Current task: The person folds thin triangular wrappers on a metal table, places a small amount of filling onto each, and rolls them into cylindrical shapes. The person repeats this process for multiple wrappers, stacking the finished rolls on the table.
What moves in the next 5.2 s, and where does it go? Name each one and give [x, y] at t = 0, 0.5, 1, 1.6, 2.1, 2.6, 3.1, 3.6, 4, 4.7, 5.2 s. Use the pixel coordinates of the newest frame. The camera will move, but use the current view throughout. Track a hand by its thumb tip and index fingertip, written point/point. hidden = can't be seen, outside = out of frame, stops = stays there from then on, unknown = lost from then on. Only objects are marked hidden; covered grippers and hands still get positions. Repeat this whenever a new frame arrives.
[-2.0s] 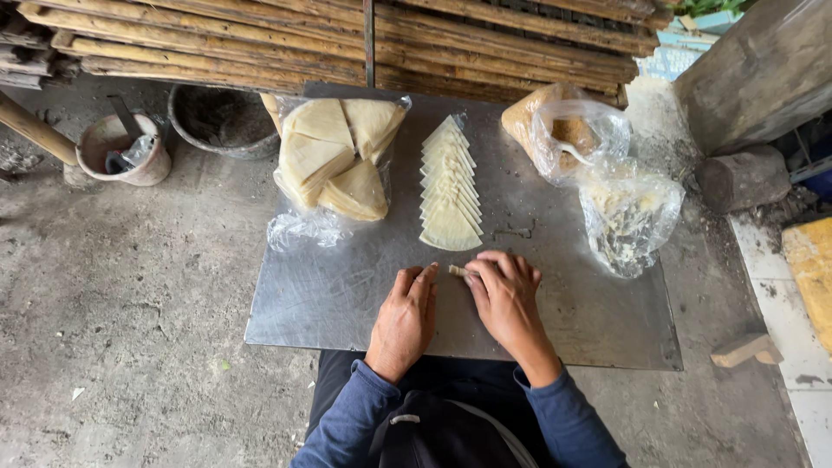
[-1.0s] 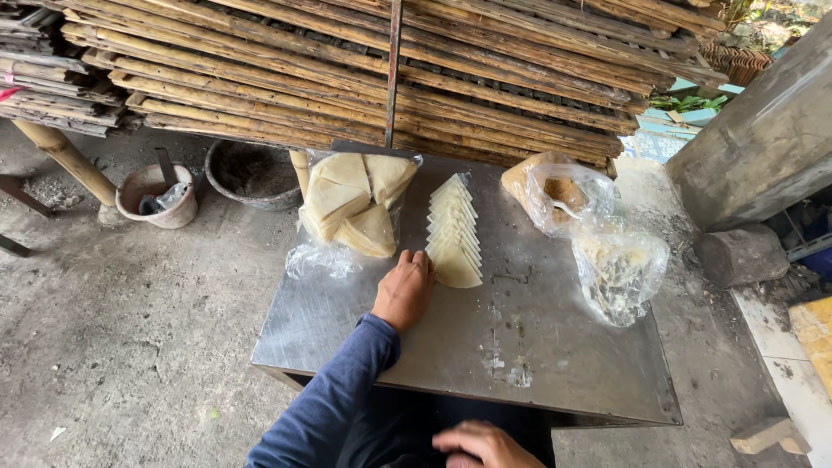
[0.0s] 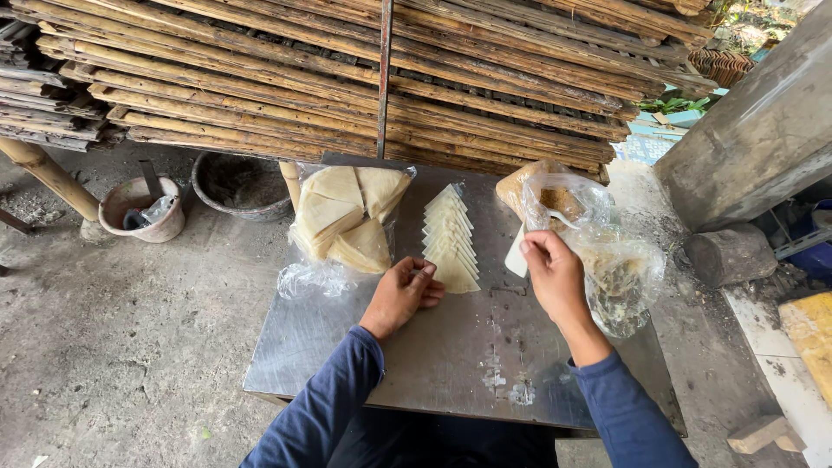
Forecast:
thin triangular wrapper: [517, 255] [473, 308] [480, 318] [481, 322] [476, 321] [472, 322] [470, 323] [467, 324] stops
white plastic spoon: [560, 218] [560, 218] [560, 218] [563, 205] [579, 203] [518, 286] [484, 323] [482, 323] [480, 326] [479, 326] [542, 275]
left hand: [429, 268]/[432, 272] [460, 309]/[453, 289] [455, 326]/[450, 300] [452, 334]/[452, 308] [450, 331]/[449, 311] [447, 331]/[446, 311] [444, 336]/[443, 313] [444, 337]/[443, 313] [444, 335]/[444, 313] [444, 335]/[443, 313] [449, 321]/[445, 316]
right hand: [524, 245]/[523, 243] [477, 341]/[472, 329] [560, 240]/[567, 223] [569, 220]/[570, 212] [606, 215]/[600, 209] [556, 296]/[545, 291] [516, 336]/[513, 323] [517, 334]/[512, 323] [516, 336]/[512, 327] [516, 337]/[511, 328] [575, 297]/[569, 289]

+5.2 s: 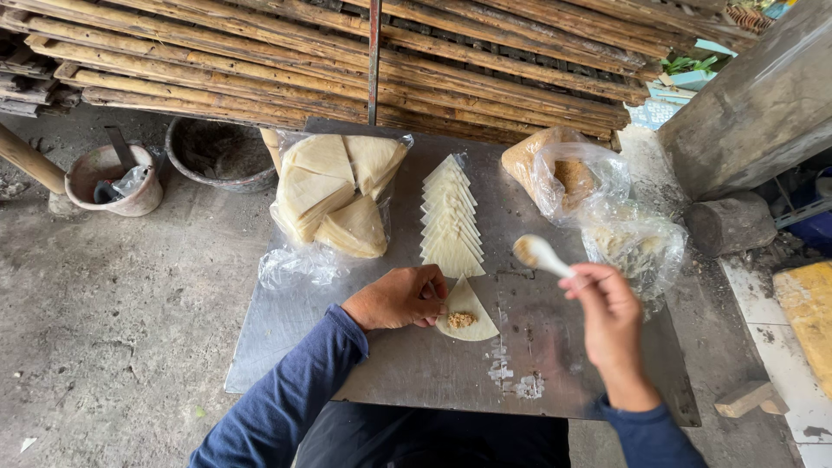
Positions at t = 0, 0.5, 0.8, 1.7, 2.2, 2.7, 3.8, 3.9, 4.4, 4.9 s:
white plastic spoon: [545, 257] [573, 191] [566, 191] stops
left hand: [446, 306]/[441, 300] [444, 304]/[445, 301] [449, 319]/[449, 305] [448, 325]/[449, 304] [447, 325]/[448, 305] [446, 324]/[449, 303] [447, 341]/[455, 320] [445, 345]/[454, 317] [457, 328]/[457, 315] [455, 315]/[455, 307]
right hand: [579, 280]/[573, 272] [580, 206]/[588, 187] [505, 329]/[498, 312] [485, 332]/[486, 326] [484, 336]/[486, 329] [485, 322]/[477, 317] [462, 348]/[461, 327] [462, 349]/[461, 324] [462, 348]/[465, 323] [473, 314]/[465, 304]

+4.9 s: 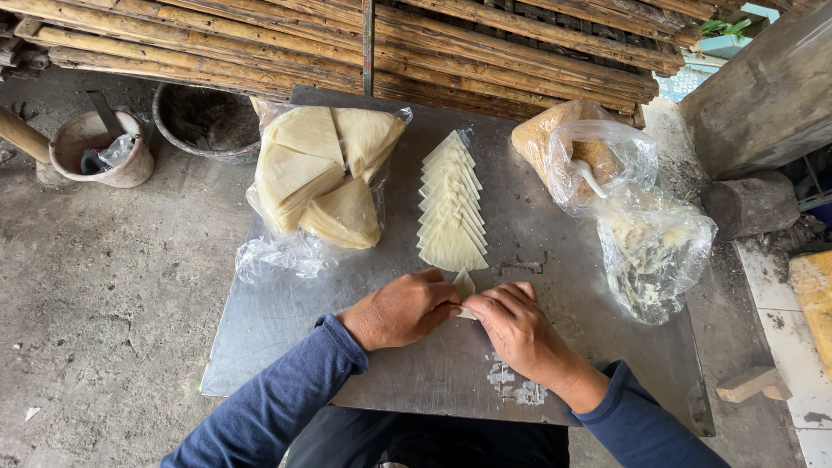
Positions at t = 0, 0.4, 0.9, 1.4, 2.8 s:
left hand: [458, 315]/[458, 306] [458, 304]/[453, 293] [447, 311]/[449, 298] [453, 306]/[453, 298] [450, 289]/[448, 279]
right hand: [477, 313]/[468, 302] [475, 305]/[471, 291] [462, 321]/[462, 310] [461, 319]/[468, 310] [464, 299]/[465, 286]

